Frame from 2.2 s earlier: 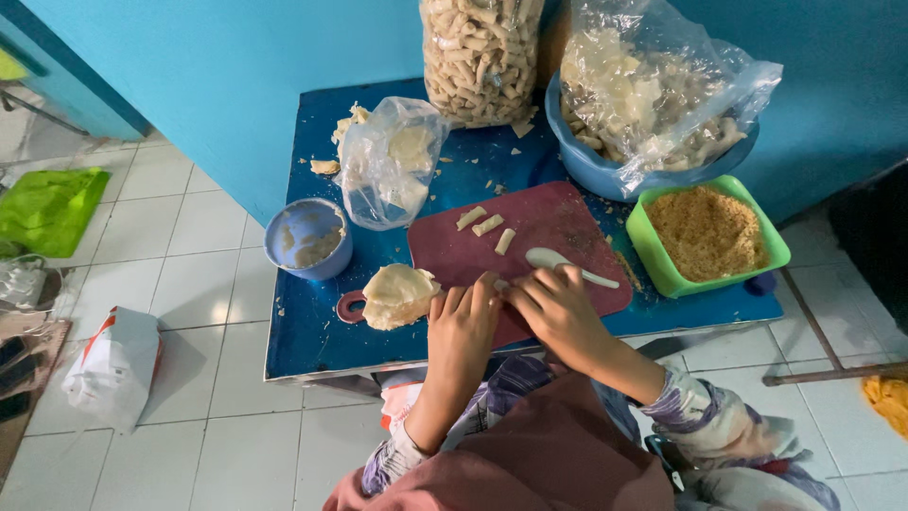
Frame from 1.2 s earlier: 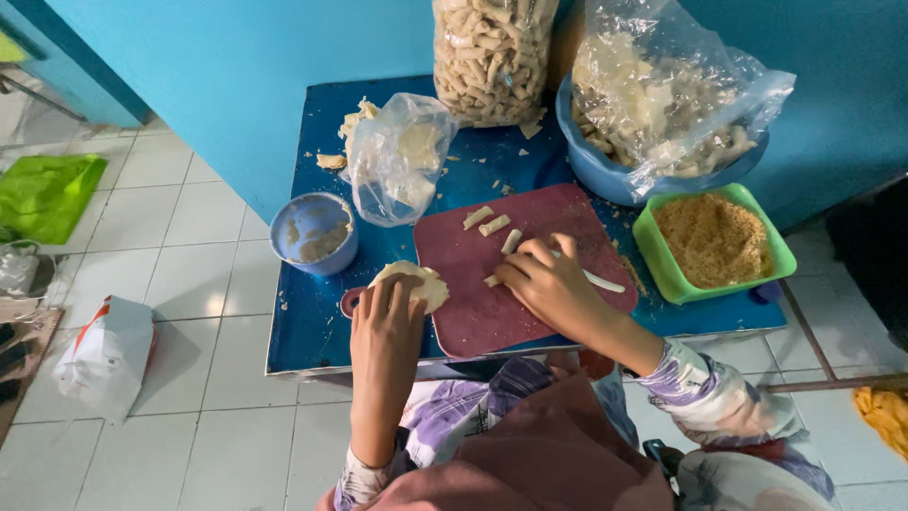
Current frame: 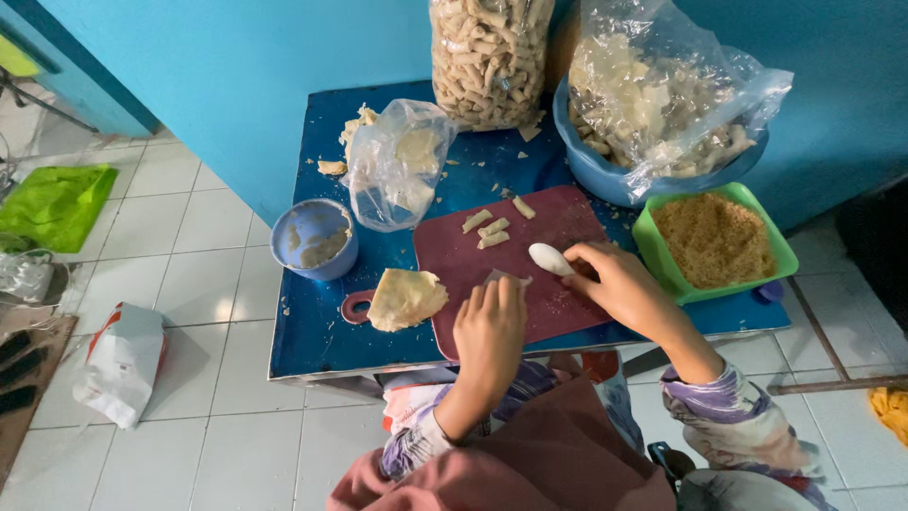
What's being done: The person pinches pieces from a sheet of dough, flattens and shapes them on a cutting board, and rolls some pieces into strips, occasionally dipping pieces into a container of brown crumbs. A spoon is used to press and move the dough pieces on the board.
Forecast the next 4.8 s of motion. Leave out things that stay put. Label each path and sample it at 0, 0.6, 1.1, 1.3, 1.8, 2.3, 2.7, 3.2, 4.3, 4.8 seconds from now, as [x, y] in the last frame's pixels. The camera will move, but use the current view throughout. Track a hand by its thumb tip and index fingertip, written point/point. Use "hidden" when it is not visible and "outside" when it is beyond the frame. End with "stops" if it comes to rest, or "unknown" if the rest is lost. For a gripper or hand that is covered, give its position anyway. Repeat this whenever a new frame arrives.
white plastic spoon: [562, 265] [517, 278] [548, 249] [549, 257] [557, 258] stops
thin dough wrapper piece: [506, 282] [512, 300] [517, 294] [518, 294] [518, 298] [518, 298] [518, 298] [503, 297] [514, 299] [516, 297]
left hand: [520, 286]/[511, 290] [513, 330]/[511, 303] [513, 332]/[512, 304] [514, 331]/[513, 304] [489, 314]/[474, 302] [496, 305]/[486, 297] [493, 309]/[483, 296] [496, 312]/[485, 298] [499, 310]/[489, 292] [509, 311]/[507, 306]
right hand: [564, 282]/[567, 265] [543, 299]/[519, 281] [566, 270]/[553, 256] [570, 285]/[554, 268] [686, 265]/[681, 246] [681, 264]/[681, 258] [670, 249]/[672, 243] [510, 315]/[507, 301] [533, 300]/[533, 287] [539, 298]/[545, 287]

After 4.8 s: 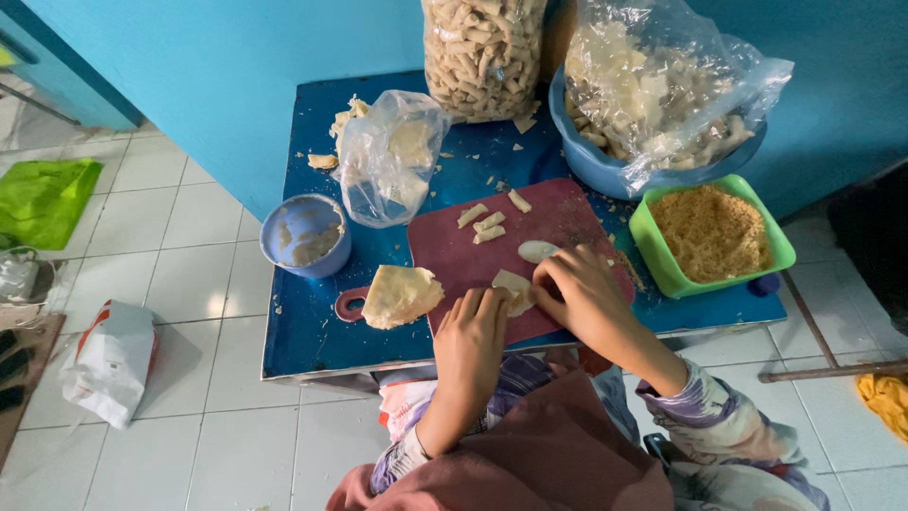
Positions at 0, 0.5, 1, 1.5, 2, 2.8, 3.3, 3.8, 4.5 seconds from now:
left hand: [505, 305]/[503, 300] [509, 305]/[499, 294] [509, 305]/[495, 294] [505, 315]/[495, 303] [502, 321]/[502, 307] [511, 299]/[499, 293] [502, 291]/[500, 281] [500, 292]/[500, 282] [489, 299]/[496, 270]
right hand: [535, 292]/[540, 280] [526, 294]/[523, 281] [522, 308]/[518, 289] [525, 309]/[512, 297] [524, 316]/[520, 296] [518, 296]/[516, 289] [521, 300]/[514, 285] [520, 294]/[517, 280] [525, 283]/[518, 270]

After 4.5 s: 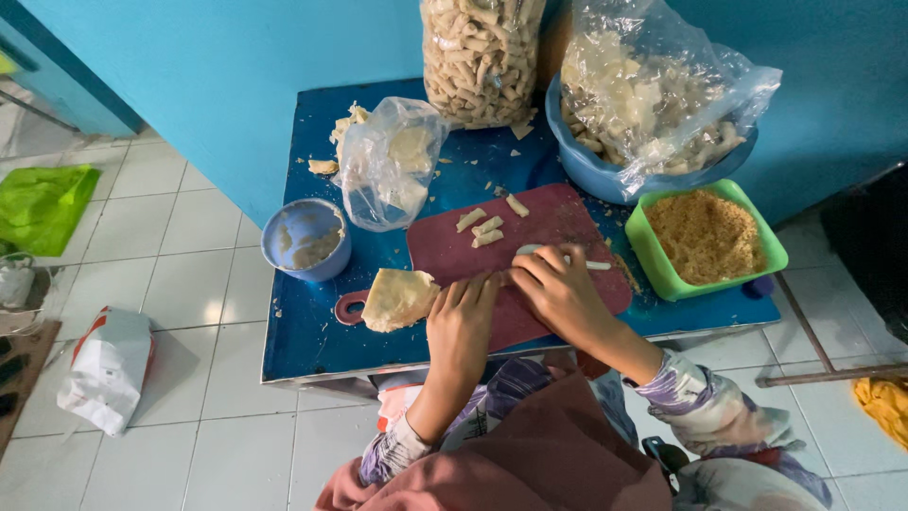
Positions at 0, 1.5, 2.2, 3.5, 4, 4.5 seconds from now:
white plastic spoon: [545, 251] [545, 251] [545, 251] [542, 264] [524, 270] [502, 273]
thin dough wrapper piece: [505, 278] [520, 224] stops
thin dough wrapper piece: hidden [351, 272] [391, 267] [511, 288] stops
left hand: [487, 303]/[494, 274] [332, 268]/[325, 261] [371, 258]/[371, 256] [512, 324]/[519, 301] [508, 331]/[518, 301] [509, 331]/[519, 301]
right hand: [523, 288]/[516, 274] [489, 288]/[461, 266] [433, 293]/[405, 273] [547, 273]/[551, 257] [538, 278]/[542, 265] [528, 281]/[513, 274]

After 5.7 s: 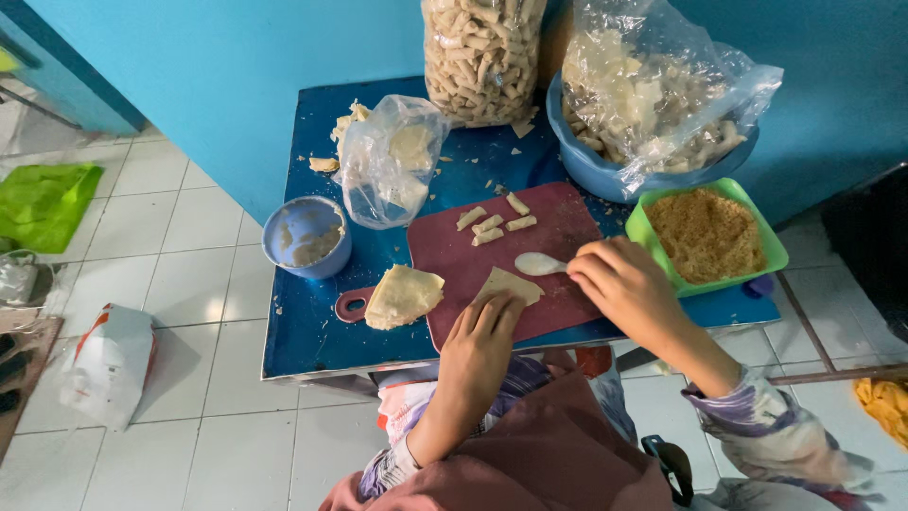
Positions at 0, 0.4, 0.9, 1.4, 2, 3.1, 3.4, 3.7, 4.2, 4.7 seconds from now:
left hand: [507, 329]/[518, 297] [502, 330]/[512, 301] [497, 329]/[506, 301] [479, 312]/[464, 307] [491, 311]/[476, 306] [500, 307]/[502, 290] [502, 307]/[498, 288] [503, 308]/[490, 298] [494, 304]/[489, 300] [494, 296]/[492, 290]
right hand: [578, 278]/[577, 270] [666, 252]/[662, 234] [680, 233]/[679, 230] [530, 281]/[534, 280] [510, 304]/[507, 293] [525, 292]/[530, 281] [519, 293]/[514, 283] [519, 308]/[510, 296] [514, 318]/[507, 297] [510, 297]/[511, 287]

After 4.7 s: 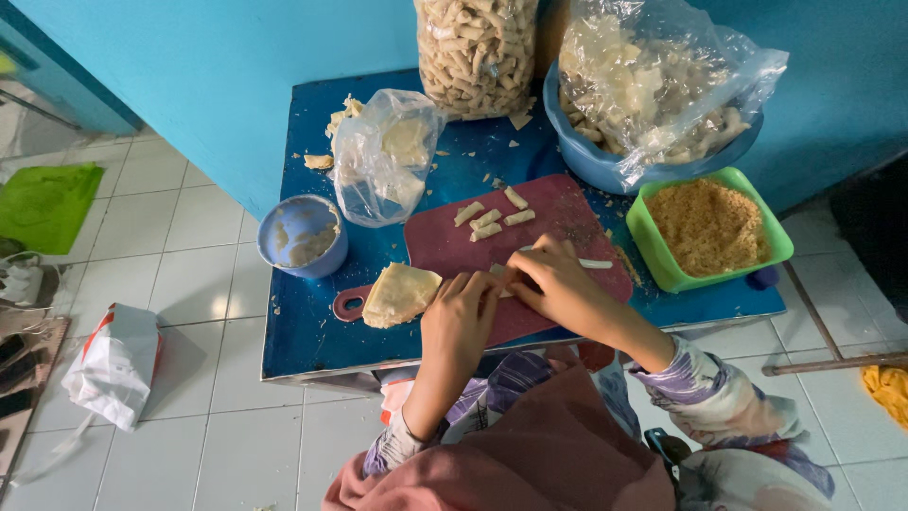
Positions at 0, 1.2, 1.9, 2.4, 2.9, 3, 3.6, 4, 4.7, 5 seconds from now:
thin dough wrapper piece: [502, 282] [498, 274] [488, 264] [499, 205] stops
thin dough wrapper piece: hidden hidden hidden hidden hidden hidden hidden hidden [446, 249] [527, 220]
left hand: [494, 291]/[492, 285] [488, 298]/[491, 277] [418, 300]/[419, 260] [434, 308]/[420, 286] [408, 308]/[410, 294] [401, 300]/[405, 288] [376, 308]/[368, 297] [379, 304]/[377, 289] [386, 295]/[372, 291] [385, 294]/[364, 280]
right hand: [511, 291]/[512, 281] [514, 285]/[506, 270] [504, 270]/[491, 245] [493, 254]/[485, 241] [463, 296]/[455, 285] [455, 298]/[448, 284] [407, 317]/[401, 299] [405, 299]/[408, 289] [475, 222]/[467, 224] [552, 202]/[543, 203]

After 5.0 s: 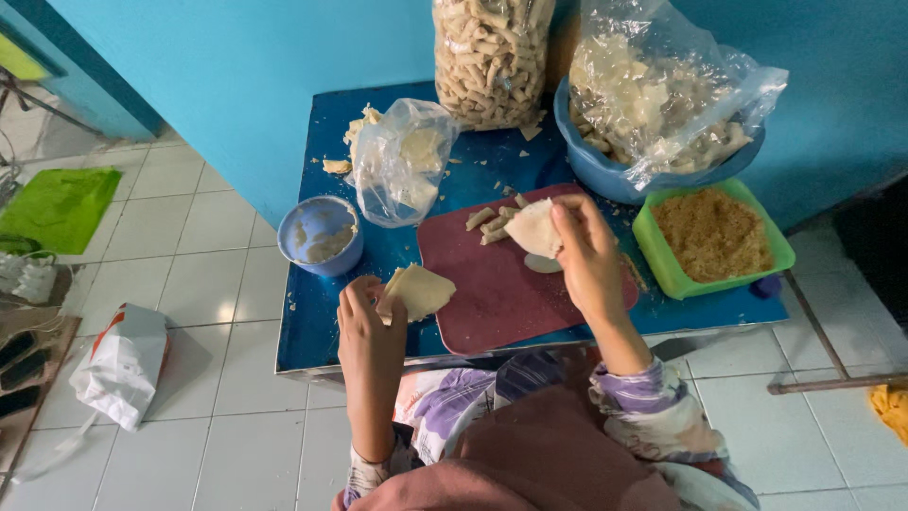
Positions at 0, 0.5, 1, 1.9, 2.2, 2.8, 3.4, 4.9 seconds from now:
white plastic spoon: [546, 263] [560, 262] [523, 265] [556, 233] [554, 260] stops
thin dough wrapper piece: [535, 229] [520, 286] stops
left hand: [394, 297]/[374, 283] [500, 323]/[511, 294] [510, 325]/[517, 299] [507, 329]/[513, 298] [506, 328]/[511, 294] [484, 306]/[475, 290] [497, 306]/[486, 292] [510, 297]/[504, 290]
right hand: [559, 212]/[551, 212] [571, 275]/[562, 240] [554, 275]/[531, 262] [588, 249]/[574, 240] [593, 278]/[596, 272] [691, 252]/[694, 251] [569, 262]/[576, 260] [540, 291]/[543, 277]

